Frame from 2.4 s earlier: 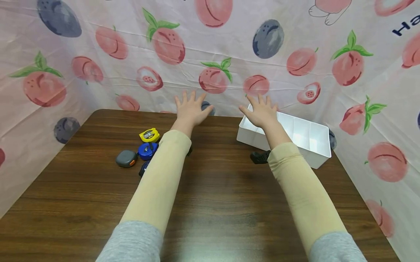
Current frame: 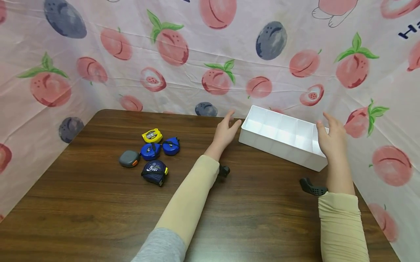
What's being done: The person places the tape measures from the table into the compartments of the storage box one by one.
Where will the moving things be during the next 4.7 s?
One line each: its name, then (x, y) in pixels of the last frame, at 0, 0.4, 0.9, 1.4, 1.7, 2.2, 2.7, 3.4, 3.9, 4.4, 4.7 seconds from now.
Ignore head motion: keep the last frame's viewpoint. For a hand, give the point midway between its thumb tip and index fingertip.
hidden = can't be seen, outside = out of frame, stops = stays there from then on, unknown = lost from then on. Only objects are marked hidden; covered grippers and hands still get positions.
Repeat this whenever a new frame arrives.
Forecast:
white divided storage box: (286, 138) (286, 138) (286, 138) (287, 139) (287, 138) (287, 138) (284, 140) (279, 144) (277, 147) (273, 149) (271, 151)
left hand: (229, 115) (233, 118) (236, 121) (238, 124) (238, 123) (238, 125) (236, 127) (231, 133) (227, 137) (223, 141) (220, 143)
right hand: (314, 116) (325, 128) (326, 141) (324, 145) (324, 145) (322, 144) (320, 145) (316, 149) (313, 151) (310, 152) (308, 153)

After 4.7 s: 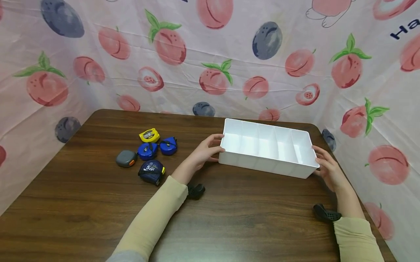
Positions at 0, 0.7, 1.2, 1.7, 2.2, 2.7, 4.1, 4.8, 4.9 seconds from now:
white divided storage box: (268, 148) (261, 151) (255, 154) (250, 156) (245, 160) (241, 161) stops
left hand: (217, 142) (210, 148) (202, 152) (196, 156) (190, 160) (185, 162) (185, 163) (181, 160) (180, 159)
right hand: (305, 151) (299, 154) (294, 155) (290, 158) (285, 161) (282, 162) stops

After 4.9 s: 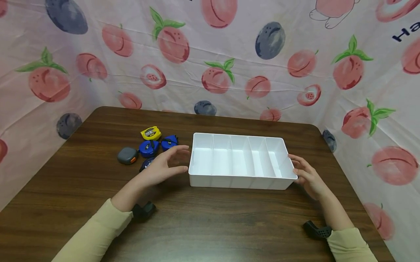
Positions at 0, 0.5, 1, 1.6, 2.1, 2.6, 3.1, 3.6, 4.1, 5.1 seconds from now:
left hand: (182, 157) (176, 150) (171, 146) (164, 145) (152, 146) (141, 146) (133, 146) (129, 147) (126, 148) (123, 147)

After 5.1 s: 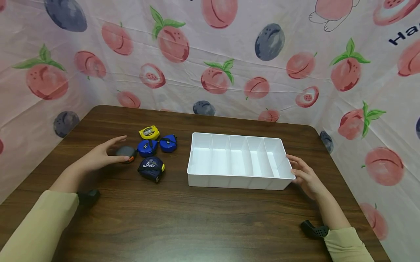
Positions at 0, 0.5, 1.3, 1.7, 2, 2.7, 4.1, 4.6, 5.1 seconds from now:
gray tape measure with orange button: (125, 154) (125, 154) (126, 154) (126, 154) (126, 155) (125, 156) (127, 145) (135, 143) (144, 141)
left hand: (121, 146) (120, 148) (122, 153) (122, 152) (121, 153) (120, 155) (124, 144) (132, 143) (140, 141)

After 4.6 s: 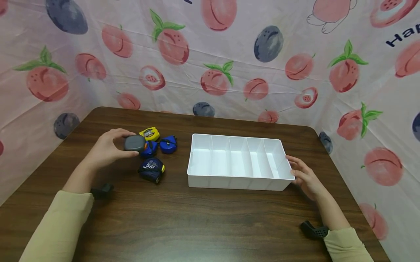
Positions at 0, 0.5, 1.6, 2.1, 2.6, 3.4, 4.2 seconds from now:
gray tape measure with orange button: (135, 144) (144, 142) (161, 145) (168, 148) (174, 149) (185, 155) (197, 162)
left hand: (132, 144) (140, 142) (156, 145) (163, 147) (169, 149) (181, 156) (192, 162)

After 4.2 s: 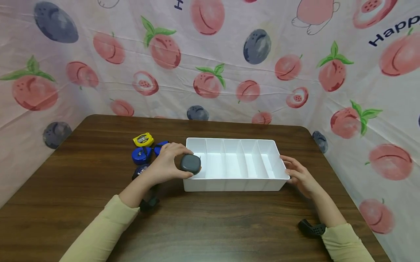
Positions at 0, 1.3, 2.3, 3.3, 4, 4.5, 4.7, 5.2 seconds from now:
gray tape measure with orange button: (191, 164) (194, 174) stops
left hand: (186, 164) (188, 173) (188, 163) (178, 151) (167, 147) (156, 144) (152, 142) (147, 142)

